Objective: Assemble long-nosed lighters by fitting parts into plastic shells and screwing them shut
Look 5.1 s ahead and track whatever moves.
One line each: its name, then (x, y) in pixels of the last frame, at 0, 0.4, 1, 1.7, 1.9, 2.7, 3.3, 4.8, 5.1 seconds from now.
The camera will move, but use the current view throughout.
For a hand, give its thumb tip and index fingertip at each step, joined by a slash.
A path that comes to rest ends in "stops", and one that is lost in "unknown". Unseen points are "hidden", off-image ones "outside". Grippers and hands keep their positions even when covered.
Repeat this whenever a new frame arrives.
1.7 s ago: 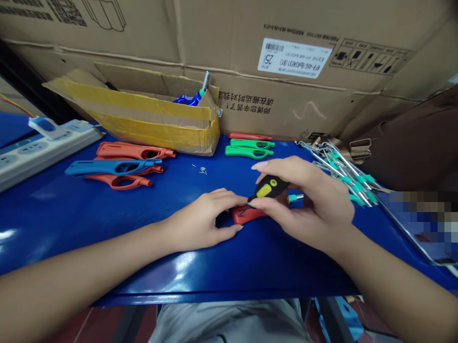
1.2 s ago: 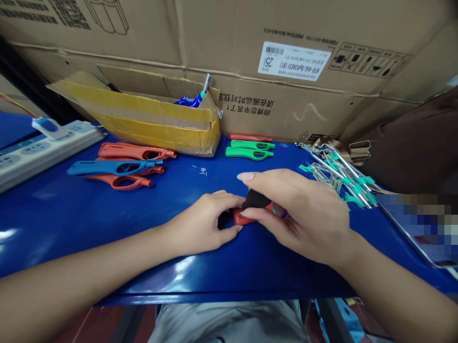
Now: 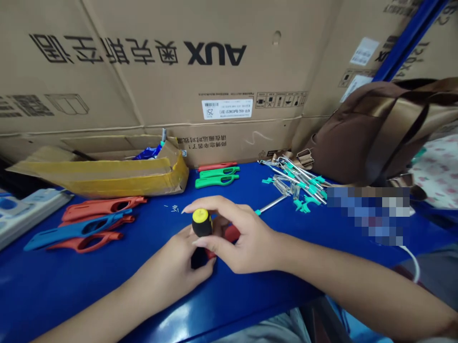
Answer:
black and yellow screwdriver: (203, 226) (253, 173) (231, 170) (241, 189) (246, 194) (251, 195) (250, 187) (267, 184) (267, 184)
red long-nosed lighter: (230, 233) (232, 234) (188, 208) (209, 171) (219, 169) (223, 168) stops
green shell half: (216, 181) (216, 181) (216, 181) (220, 198) (224, 205) (229, 206) (228, 195) (217, 228) (216, 229)
green lighter shell: (218, 172) (218, 172) (218, 172) (218, 172) (218, 172) (218, 172) (218, 186) stops
red lighter shell: (217, 166) (217, 166) (217, 166) (217, 166) (217, 166) (217, 166) (227, 175) (220, 177) (220, 177)
left hand: (211, 255)/(220, 245) (209, 251)/(222, 235) (183, 221)/(173, 227) (204, 179)/(202, 177) (212, 177)/(211, 171) unknown
right hand: (199, 245)/(183, 216) (234, 172)/(235, 172) (224, 175)/(222, 166) (232, 194)/(225, 184) (238, 199)/(228, 189) (244, 201)/(231, 191) (242, 191)/(242, 185) (229, 236)/(227, 225) (230, 236)/(228, 224)

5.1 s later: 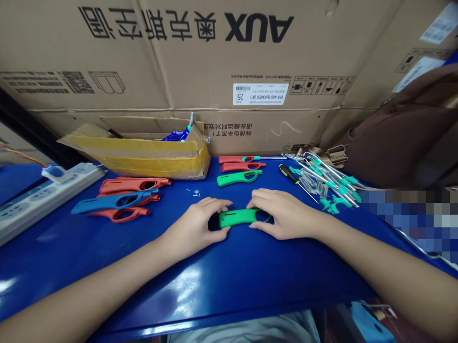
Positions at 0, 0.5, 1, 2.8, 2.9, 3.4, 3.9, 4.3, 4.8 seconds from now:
green shell half: (241, 217) (247, 220) (247, 223) (248, 216) (247, 216) (241, 219) (235, 225) (240, 223) (234, 218)
green shell half: hidden (240, 208) (242, 206) (230, 201) stops
metal nozzle tube with wires: hidden hidden hidden (312, 164) (311, 164) (303, 161) (281, 199) (265, 199) (268, 194)
left hand: (228, 227)/(235, 208) (227, 220)/(235, 212) (209, 217)/(237, 208) (235, 230)/(242, 209) (233, 227)/(241, 210) (227, 227)/(234, 215) (225, 234)/(224, 221) (232, 234)/(238, 223) (227, 227)/(237, 218)
right hand: (252, 226)/(250, 215) (256, 226)/(255, 224) (262, 231)/(257, 226) (311, 174)/(314, 169) unknown

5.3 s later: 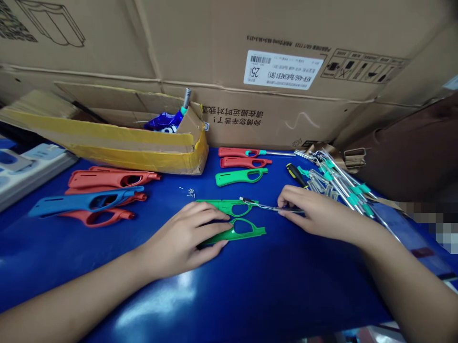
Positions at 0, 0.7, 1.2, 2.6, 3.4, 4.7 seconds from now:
metal nozzle tube with wires: (288, 211) (268, 227) (268, 225) (263, 234) (264, 233) (274, 231)
left hand: (224, 242)/(237, 229) (239, 223)/(236, 223) (229, 230)/(231, 219) (234, 234)/(237, 223) (236, 238)/(236, 222) (225, 236)/(233, 226)
right hand: (283, 212)/(284, 212) (261, 230)/(262, 227) (263, 228)/(263, 230) (261, 237)/(258, 240) (264, 237)/(256, 237) (267, 231)/(268, 234)

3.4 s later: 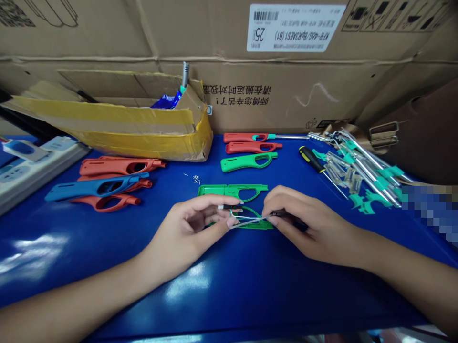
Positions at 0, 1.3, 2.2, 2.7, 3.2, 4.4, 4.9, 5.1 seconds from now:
metal nozzle tube with wires: (273, 216) (285, 214) (272, 219) (272, 220) (284, 222) (282, 228) stops
left hand: (241, 220)/(241, 204) (229, 220)/(238, 209) (229, 224)/(238, 209) (230, 225)/(238, 211) (233, 228)/(241, 213) (235, 240)/(239, 235) stops
right hand: (273, 221)/(264, 221) (277, 216)/(278, 219) (281, 218)/(267, 222) (281, 221)/(269, 226) (280, 221)/(272, 226) (278, 229)/(272, 231) (281, 232)/(278, 233) (280, 231)/(277, 232)

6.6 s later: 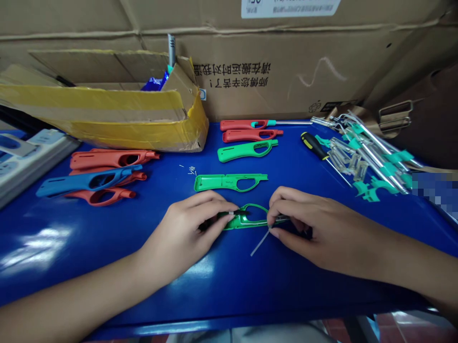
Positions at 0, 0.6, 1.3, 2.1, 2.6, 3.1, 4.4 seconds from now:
green shell half: (240, 219) (245, 217) (243, 215) (235, 214) (236, 214) (235, 213) (243, 204)
metal nozzle tube with wires: (281, 219) (279, 218) (280, 213) (339, 209) (343, 207) (348, 204) (312, 202)
left hand: (233, 216)/(242, 212) (225, 235)/(243, 217) (229, 229)/(244, 207) (234, 222)/(242, 198) (236, 223)/(241, 197) (236, 222)/(242, 196) (232, 213)/(242, 199)
right hand: (275, 227)/(274, 230) (270, 221)/(269, 220) (265, 234)/(243, 203) (259, 246)/(239, 209) (267, 237)/(245, 205) (264, 240)/(243, 207) unknown

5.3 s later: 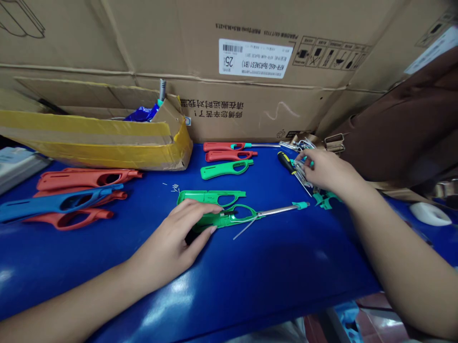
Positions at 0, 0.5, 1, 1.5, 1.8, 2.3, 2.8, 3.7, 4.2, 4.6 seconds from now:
small clear gas tank: hidden (302, 167) (273, 184) (237, 234) (229, 223) (214, 207) (213, 207) (213, 212) stops
teal plastic trigger: hidden hidden hidden hidden hidden hidden hidden (234, 237) (234, 254) (230, 233)
left hand: (214, 227)/(224, 212) (214, 227)/(224, 213) (216, 230)/(225, 215) (225, 245)/(232, 237) (217, 230)/(222, 222) (207, 213)/(210, 210) (205, 210)/(208, 209) (227, 243)/(236, 226) (226, 233)/(231, 225) (224, 236)/(229, 224)
right hand: (304, 168)/(297, 162) (299, 175)/(302, 179) (268, 186)/(266, 182) (235, 245)/(235, 237) (254, 200)/(254, 196) (294, 164)/(289, 156) (294, 160)/(292, 158) (233, 242)/(236, 241) (232, 254)/(237, 240) (235, 233)/(242, 228)

